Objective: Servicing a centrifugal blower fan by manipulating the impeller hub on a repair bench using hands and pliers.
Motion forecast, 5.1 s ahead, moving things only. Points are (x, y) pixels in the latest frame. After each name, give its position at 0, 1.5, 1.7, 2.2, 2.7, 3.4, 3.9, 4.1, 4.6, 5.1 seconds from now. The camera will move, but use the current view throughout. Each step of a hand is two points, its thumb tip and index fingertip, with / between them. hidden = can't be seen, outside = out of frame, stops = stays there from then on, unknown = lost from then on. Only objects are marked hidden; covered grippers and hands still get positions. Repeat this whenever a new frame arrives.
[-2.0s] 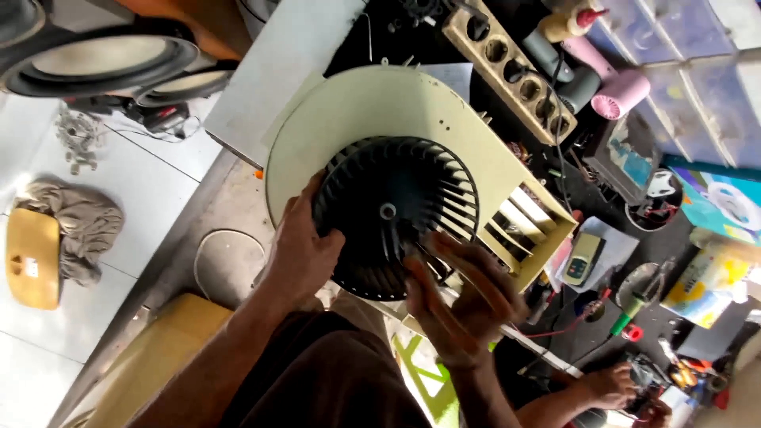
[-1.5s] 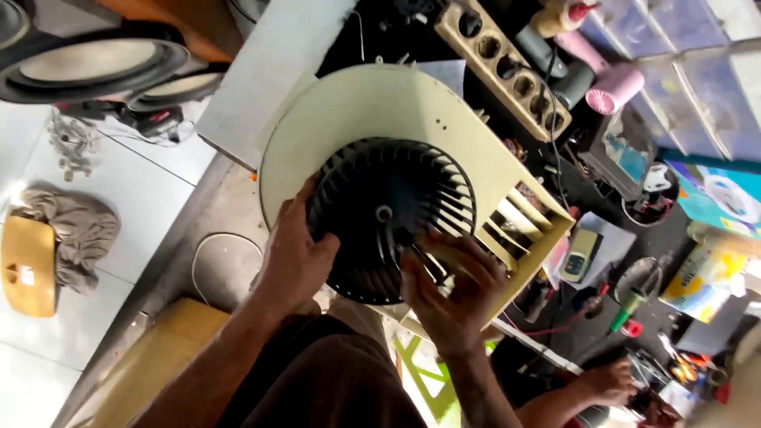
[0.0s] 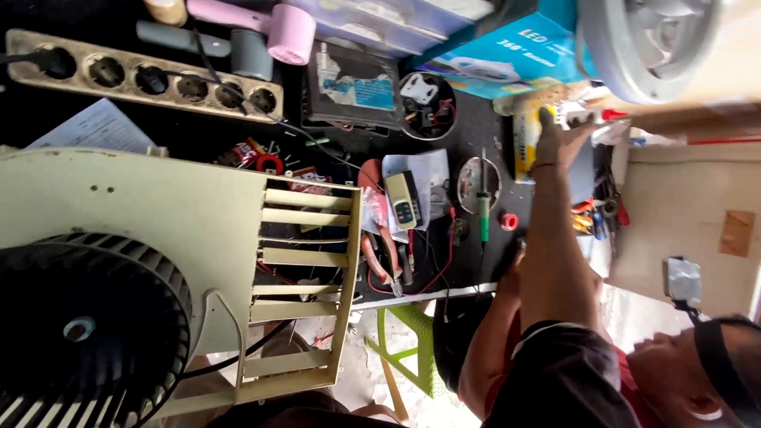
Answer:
black fan impeller: (83, 331) (83, 331) (83, 331) (83, 331) (83, 331) (83, 331) (83, 331) (83, 331) (83, 331) (61, 344)
clear plastic bottle with blue cap: hidden (190, 322) (182, 315) (175, 311) (166, 318) (175, 309) (180, 309) (182, 308) (167, 331) (390, 332)
left hand: (22, 340)/(14, 333) outside outside outside outside outside outside outside outside (31, 386)/outside
right hand: (539, 109)/(596, 110) (197, 348)/(123, 312) (181, 344)/(109, 309) (174, 342)/(104, 308) (164, 348)/(96, 314) (174, 337)/(108, 304) (182, 338)/(115, 302) (185, 335)/(117, 302) (183, 356)/(112, 313) (364, 351)/(433, 295)

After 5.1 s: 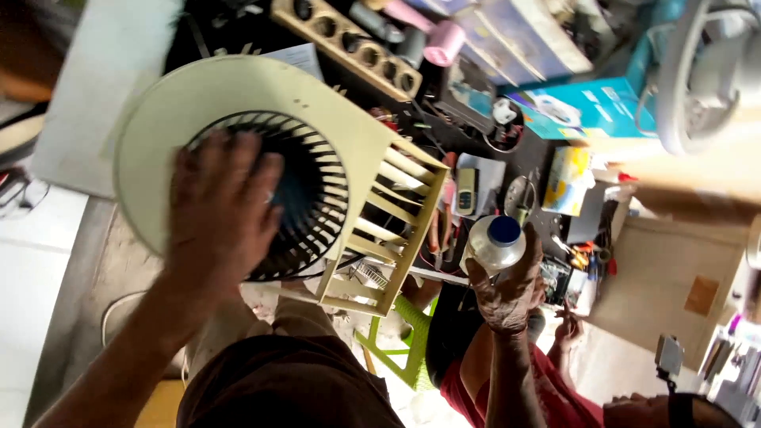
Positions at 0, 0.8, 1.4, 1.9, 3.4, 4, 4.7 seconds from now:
black fan impeller: (268, 196) (260, 205) (270, 201) (278, 201) (279, 202) (280, 214) (288, 207)
cream blower housing: (285, 172) (306, 189) (295, 188) stops
clear plastic bottle with blue cap: (497, 246) (558, 150) (557, 143) stops
left hand: (272, 208)/(263, 161) (202, 200)/(176, 165) (141, 198)/(108, 176) (148, 194)/(126, 178) (147, 187)/(159, 202) (157, 189)/(165, 202) (157, 187)/(164, 201)
right hand: (471, 258)/(531, 227) (556, 152)/(585, 160) (465, 185)/(472, 179) (332, 210)/(342, 175) (322, 199)/(332, 194) (227, 195)/(232, 192) (245, 269)/(247, 236)

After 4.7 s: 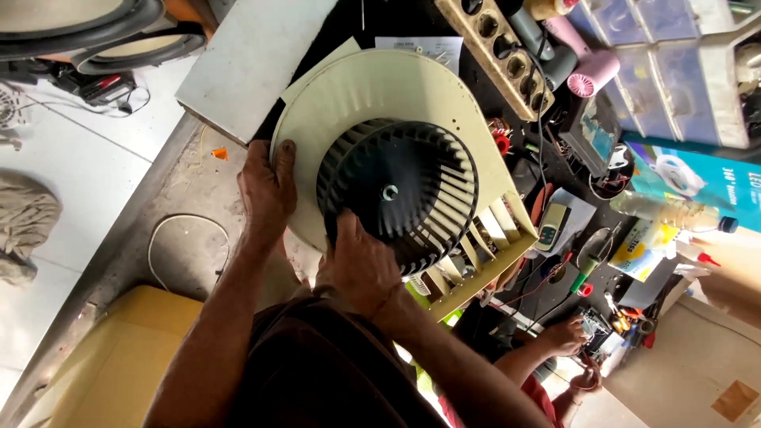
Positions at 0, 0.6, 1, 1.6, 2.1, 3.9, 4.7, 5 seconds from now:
black fan impeller: (396, 195) (398, 187) (398, 185) (397, 193) (404, 194) (410, 195) (415, 193) (415, 185)
cream blower housing: (398, 178) (400, 171) (403, 177) (426, 175) (448, 179) (417, 179) (424, 179) (425, 176)
left hand: (285, 137)/(281, 150) (287, 136)/(281, 150) (300, 139)/(281, 156) (301, 138)/(276, 119) (366, 250)/(344, 210) (295, 205)/(322, 193) (299, 201)/(325, 193) (299, 207)/(318, 186)
right hand: (335, 241)/(345, 208) (355, 280)/(363, 229) (362, 259)/(367, 237) (363, 269)/(385, 239) (471, 172)/(460, 144) (501, 142)/(504, 107) (485, 192)/(492, 159) (421, 272)/(433, 245)

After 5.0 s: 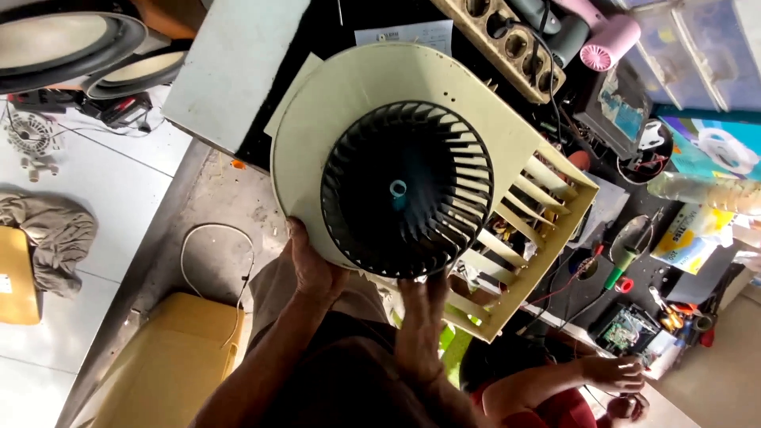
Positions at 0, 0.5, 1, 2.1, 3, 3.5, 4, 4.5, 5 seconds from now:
cream blower housing: (422, 178) (423, 172) (418, 183) (413, 166) (411, 167) (414, 165) (416, 164) (432, 163) (432, 163)
left hand: (290, 220)/(312, 197) (294, 214)/(321, 217) (296, 222)/(327, 210) (300, 220)/(324, 194) (301, 216)/(332, 205) (304, 217)/(332, 208) (303, 218)/(330, 203) (329, 239)/(281, 214) (359, 146)/(340, 101)
right hand: (418, 282)/(432, 252) (431, 241)/(453, 220) (448, 221)/(463, 176) (438, 143)/(434, 127) (399, 135)/(392, 120) (427, 134)/(431, 125) (453, 140)/(460, 126) (352, 273)/(376, 218) (358, 249)/(370, 220)

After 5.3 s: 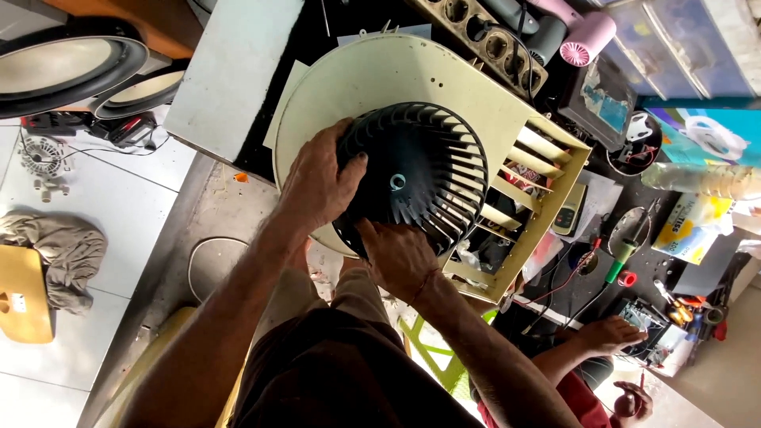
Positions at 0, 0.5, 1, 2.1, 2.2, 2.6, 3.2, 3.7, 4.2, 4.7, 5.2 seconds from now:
black fan impeller: (407, 182) (406, 180) (411, 182) (405, 188) (417, 195) (386, 166) (349, 152) (342, 153) (359, 163) (371, 169) (395, 173)
cream blower housing: (422, 164) (422, 164) (422, 164) (427, 162) (437, 169) (400, 144) (400, 130) (404, 125) (410, 139) (409, 143) (412, 150)
orange-handled pliers: hidden hidden hidden hidden hidden (511, 266) (511, 266) (511, 266) (506, 271) (597, 318) (616, 296)
left hand: (366, 153)/(350, 116) (354, 162)/(342, 121) (357, 159)/(351, 114) (350, 199)/(335, 143) (348, 195)/(338, 141) (327, 170)/(319, 134) (298, 174)/(290, 132) (288, 175)/(282, 133) (306, 180)/(303, 134) (324, 185)/(311, 139) (345, 179)/(289, 134)
right hand: (360, 252)/(362, 221) (371, 244)/(363, 229) (370, 241)/(366, 233) (466, 195)/(483, 161) (471, 209)/(489, 176) (442, 183)/(459, 149) (527, 279)/(529, 271) (532, 277)/(556, 271) (491, 285)/(519, 281) (591, 334)/(570, 306) (559, 295)/(576, 246)

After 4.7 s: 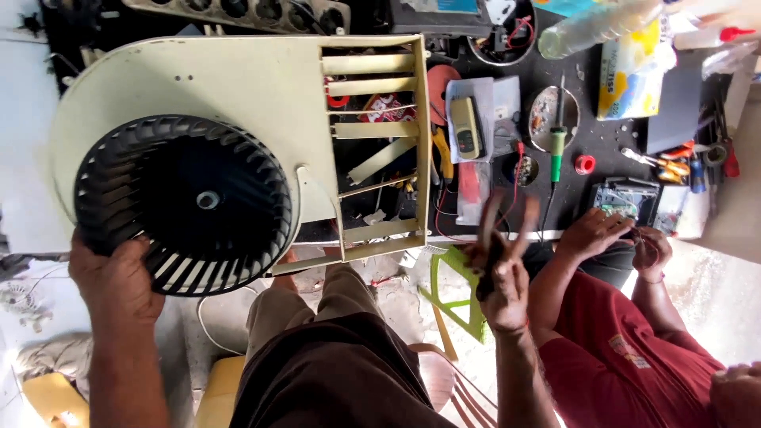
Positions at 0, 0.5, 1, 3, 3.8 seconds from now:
black fan impeller: (184, 204) (184, 204) (182, 203) (192, 213) (127, 235)
orange-handled pliers: (499, 244) (290, 282) (169, 261) (172, 257) (262, 323)
left hand: (154, 238)/(114, 203) (146, 232)/(81, 211) (146, 233)/(117, 190) (144, 240)/(117, 181) (180, 312)/(134, 268)
right hand: (499, 264)/(483, 238) (271, 294)/(269, 232) (168, 277)/(151, 238) (151, 244)/(166, 248) (261, 329)/(345, 244)

